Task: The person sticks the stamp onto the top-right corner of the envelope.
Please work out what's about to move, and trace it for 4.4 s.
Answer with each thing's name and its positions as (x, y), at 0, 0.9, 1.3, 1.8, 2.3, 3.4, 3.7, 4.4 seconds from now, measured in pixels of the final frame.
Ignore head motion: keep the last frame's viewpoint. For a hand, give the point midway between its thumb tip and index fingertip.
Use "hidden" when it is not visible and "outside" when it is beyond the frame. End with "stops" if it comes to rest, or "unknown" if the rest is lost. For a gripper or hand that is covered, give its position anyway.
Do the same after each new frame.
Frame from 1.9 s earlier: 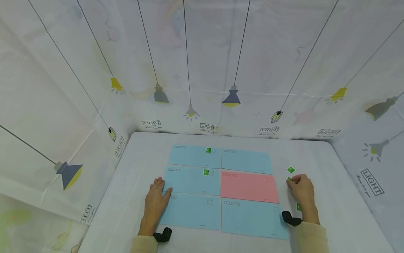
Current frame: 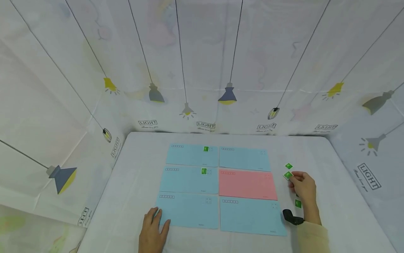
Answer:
green postage stamp: (288, 176) (280, 169) (270, 170) (255, 174) (233, 179) (204, 195) (203, 198) (202, 198)
right hand: (295, 174) (286, 166) (276, 167) (261, 173) (239, 177) (211, 191) (210, 194) (209, 194)

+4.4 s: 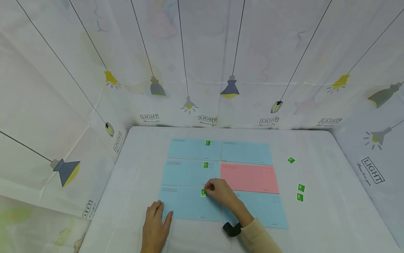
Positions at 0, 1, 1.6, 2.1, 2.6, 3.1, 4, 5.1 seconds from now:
right hand: (211, 188) (211, 191) (210, 191) (223, 182) (249, 175) (276, 175) (310, 190) (306, 195)

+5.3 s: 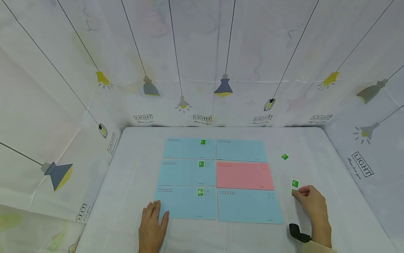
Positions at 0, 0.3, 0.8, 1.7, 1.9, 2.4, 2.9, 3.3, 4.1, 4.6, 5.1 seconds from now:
green postage stamp: (294, 192) (294, 192) (295, 192) (295, 192) (295, 192) (295, 191) (293, 186) (292, 183) (282, 184) (276, 185) (269, 188)
left hand: (169, 205) (169, 204) (171, 197) (225, 202) (227, 204) stops
right hand: (300, 191) (300, 191) (301, 190) (303, 189) (303, 190) (303, 189) (302, 185) (301, 183) (289, 182) (282, 182) (276, 185)

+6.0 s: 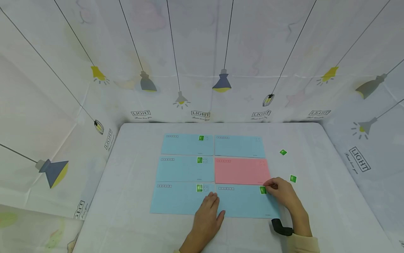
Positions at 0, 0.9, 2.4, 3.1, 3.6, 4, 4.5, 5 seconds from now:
right hand: (269, 186) (269, 186) (280, 181) (298, 178) stops

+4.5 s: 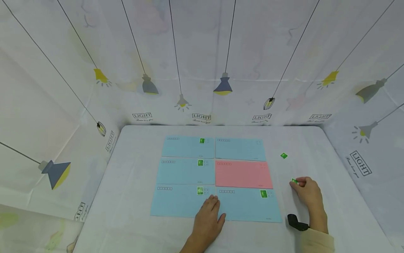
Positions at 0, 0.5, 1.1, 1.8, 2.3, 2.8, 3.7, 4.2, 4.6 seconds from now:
green postage stamp: (294, 181) (293, 181) (294, 181) (295, 182) (295, 183) (294, 183) (294, 183) (292, 181) (287, 177)
left hand: (227, 206) (227, 203) (228, 191) (228, 178) stops
right hand: (298, 181) (297, 181) (297, 180) (299, 181) (301, 181) (301, 181) (301, 180) (299, 179) (294, 174)

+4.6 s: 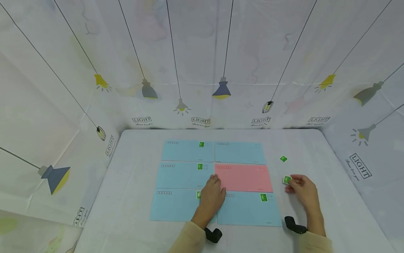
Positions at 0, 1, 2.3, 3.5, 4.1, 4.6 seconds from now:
green postage stamp: (287, 180) (269, 171) (259, 169) stops
right hand: (293, 177) (275, 169) (265, 167) stops

